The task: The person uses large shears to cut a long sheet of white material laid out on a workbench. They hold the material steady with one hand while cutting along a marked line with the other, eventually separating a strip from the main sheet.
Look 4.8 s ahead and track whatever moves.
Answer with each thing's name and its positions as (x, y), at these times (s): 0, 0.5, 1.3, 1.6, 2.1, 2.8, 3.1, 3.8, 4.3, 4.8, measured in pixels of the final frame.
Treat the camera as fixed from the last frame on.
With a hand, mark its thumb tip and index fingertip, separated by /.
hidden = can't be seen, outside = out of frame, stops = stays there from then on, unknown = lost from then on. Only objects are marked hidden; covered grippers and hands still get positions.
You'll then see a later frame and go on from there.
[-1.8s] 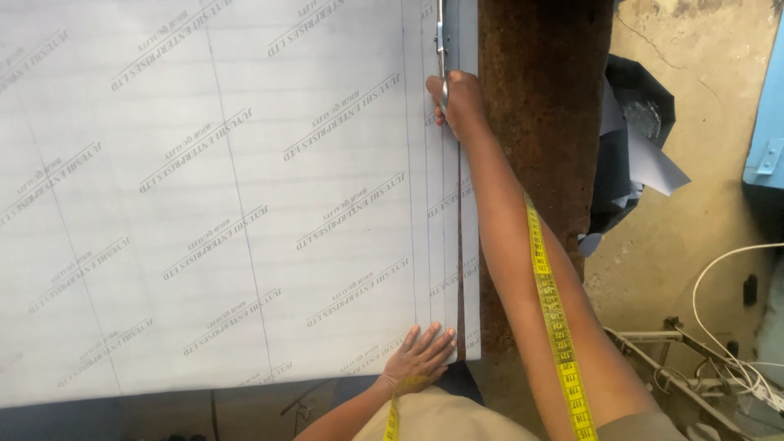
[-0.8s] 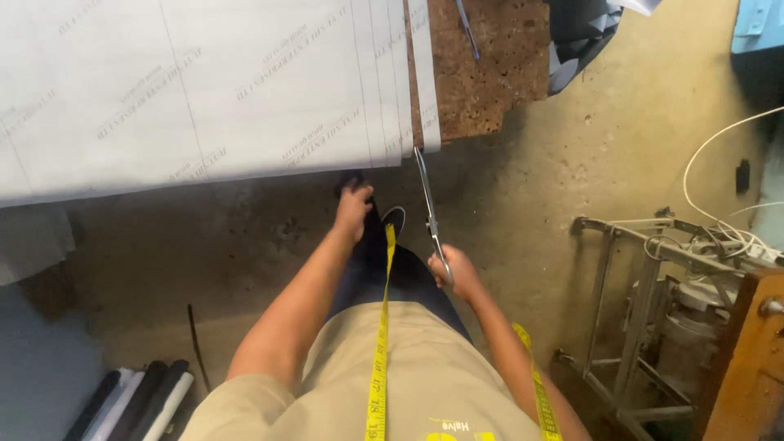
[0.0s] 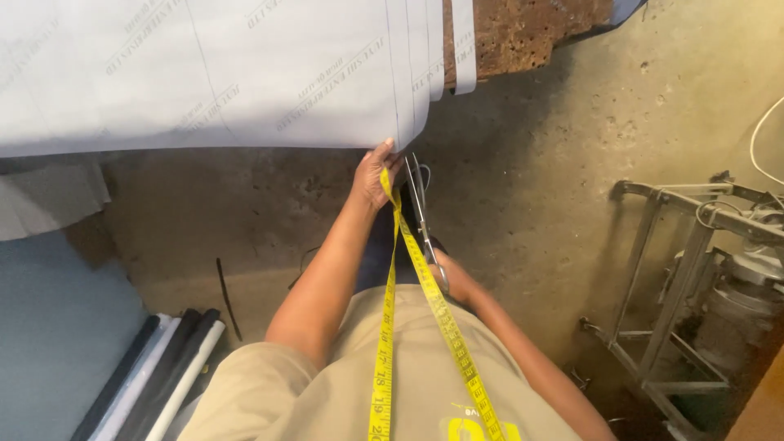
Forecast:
large metal shears: (424, 229) (421, 214) (422, 199) (420, 199) (418, 186) (418, 163) (413, 145) (411, 116) (411, 100) (406, 67)
large white printed sheet: (220, 74) (215, 91) (215, 100) (215, 98) (214, 96) (217, 97) (216, 95) (211, 87) (209, 83) (206, 79)
left hand: (394, 140)/(390, 142) (410, 147)/(406, 145) (414, 147)/(408, 147) (412, 146)/(407, 149) (412, 147)/(413, 151) (409, 143)/(416, 144) (410, 146)/(416, 146) (411, 149)/(417, 163) (409, 150)/(419, 151) (406, 145)/(412, 141)
right hand: (424, 267)/(421, 263) (414, 251)/(418, 250) (413, 236)/(419, 243) (412, 234)/(419, 247) (408, 222)/(415, 233) (406, 201)/(414, 213) (404, 183)/(413, 194) (403, 156)/(410, 167) (402, 144)/(407, 154) (399, 114)/(402, 123)

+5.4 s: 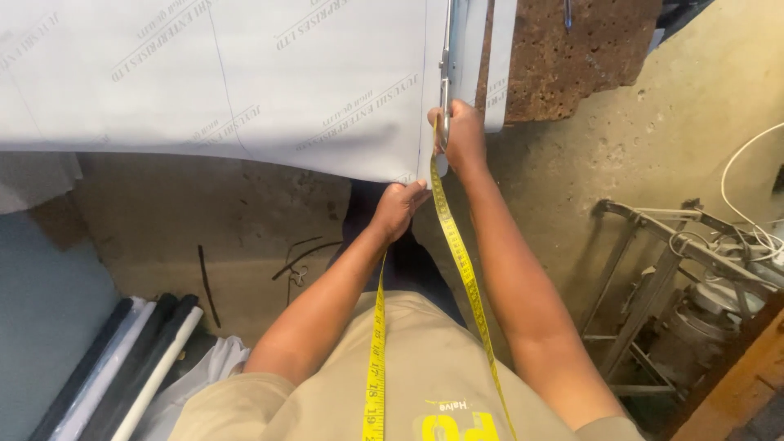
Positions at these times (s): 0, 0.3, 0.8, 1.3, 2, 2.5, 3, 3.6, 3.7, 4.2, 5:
large metal shears: (445, 70) (445, 66) (447, 22) outside outside outside outside outside outside outside outside
large white printed sheet: (227, 81) (234, 79) (224, 70) (221, 58) (214, 40) (206, 24) (195, 13) outside stops
left hand: (430, 178)/(434, 173) (431, 178)/(434, 172) (429, 179)/(431, 172) (430, 179)/(431, 173) (426, 176)/(435, 181) (423, 174)/(429, 182) (418, 177)/(427, 176) (438, 72)/(443, 13) (448, 100)/(461, 51) stops
right hand: (432, 119)/(434, 127) (433, 115)/(435, 125) (434, 78)/(436, 88) (437, 57)/(437, 66) outside/(446, 0) outside outside outside outside outside outside

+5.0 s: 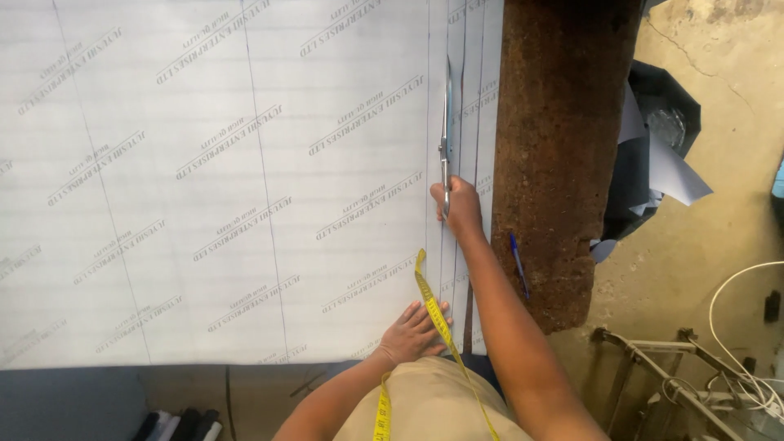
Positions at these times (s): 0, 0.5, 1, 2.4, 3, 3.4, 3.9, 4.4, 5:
large metal shears: (445, 147) (446, 102) (449, 62) (452, 96) (446, 305) (444, 354) outside outside (432, 423)
large white printed sheet: (239, 181) (239, 181) (239, 181) (239, 181) (239, 181) (239, 181) (280, 276) (279, 303) (273, 315)
left hand: (446, 346)/(453, 318) (447, 345)/(455, 318) (447, 348)/(454, 319) (448, 352)/(449, 324) (398, 360)/(406, 362) (383, 361)/(384, 348) (404, 379)/(408, 366) (426, 383)/(418, 373) (426, 394)/(422, 377)
right hand: (438, 192)/(442, 199) (438, 151)/(441, 158) (440, 116)/(436, 119) (440, 139)/(444, 146) (437, 341)/(439, 345) (430, 383)/(437, 388) outside outside outside

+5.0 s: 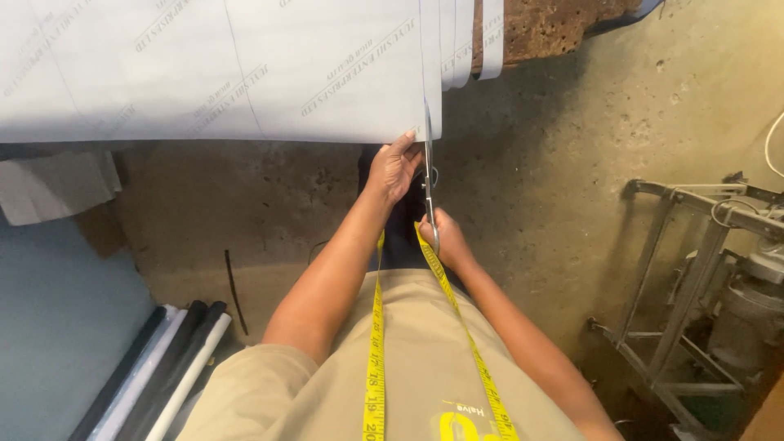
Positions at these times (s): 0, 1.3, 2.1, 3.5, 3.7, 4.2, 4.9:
large metal shears: (429, 184) (428, 157) (426, 137) (417, 53) (417, 44) (414, 1) outside
large white printed sheet: (223, 70) (220, 74) (222, 74) (208, 39) (205, 35) (199, 26) outside
right hand: (420, 225)/(422, 225) (415, 188)/(421, 199) (416, 172)/(422, 183) (409, 99)/(415, 112) (406, 92)/(413, 106) (404, 51)/(410, 65) (396, 2)/(402, 17)

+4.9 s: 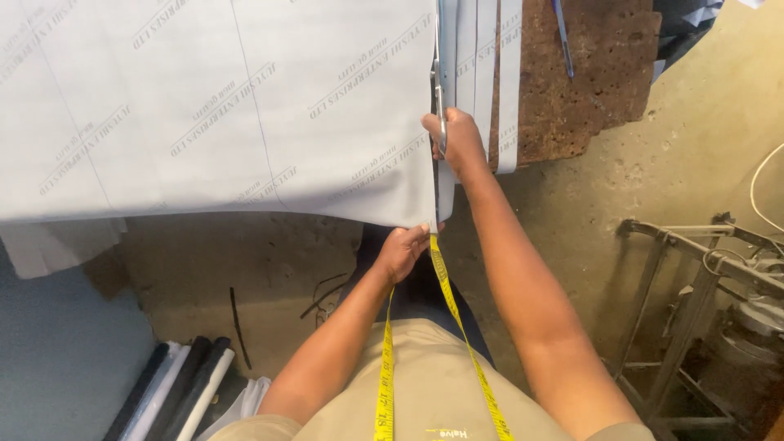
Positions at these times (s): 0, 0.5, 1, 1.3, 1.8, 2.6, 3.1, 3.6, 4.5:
large metal shears: (437, 74) (437, 51) (437, 41) (442, 33) (438, 23) outside outside outside outside
large white printed sheet: (223, 108) (222, 98) (202, 75) stops
left hand: (432, 224)/(434, 216) (432, 225)/(432, 215) (415, 225)/(415, 240) (413, 114)/(402, 87) (457, 164)/(454, 122) (453, 161)/(457, 115) stops
right hand: (427, 123)/(431, 133) (427, 101)/(430, 108) (429, 96)/(432, 104) (431, 88)/(439, 101) (425, 74)/(434, 93) outside outside outside outside

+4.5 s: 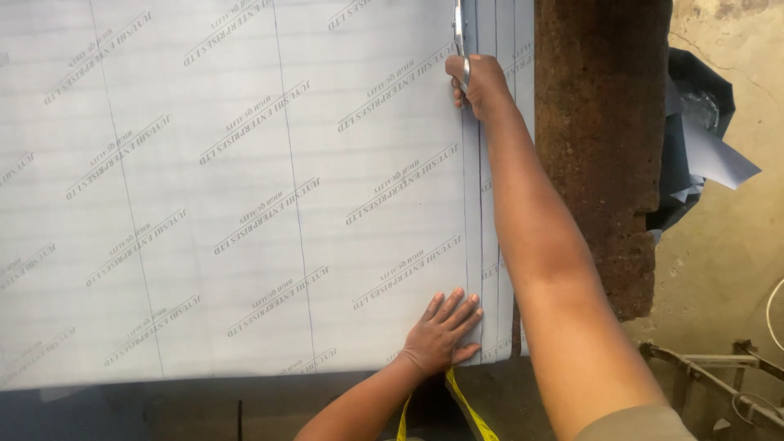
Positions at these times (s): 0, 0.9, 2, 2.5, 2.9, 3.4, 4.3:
large metal shears: (459, 34) (454, 13) (459, 244) outside outside outside outside
large white printed sheet: (243, 186) (243, 186) (243, 186) (243, 186) (226, 301) (223, 345) (228, 356)
left hand: (478, 349)/(483, 311) (475, 349)/(481, 310) (465, 339)/(456, 330) (321, 335)/(323, 325) (314, 346)/(316, 332) (318, 398)/(313, 397) (315, 405)/(313, 402)
right hand: (456, 75)/(449, 75) (452, 61)/(451, 66) (448, 285)/(456, 296) outside outside outside outside

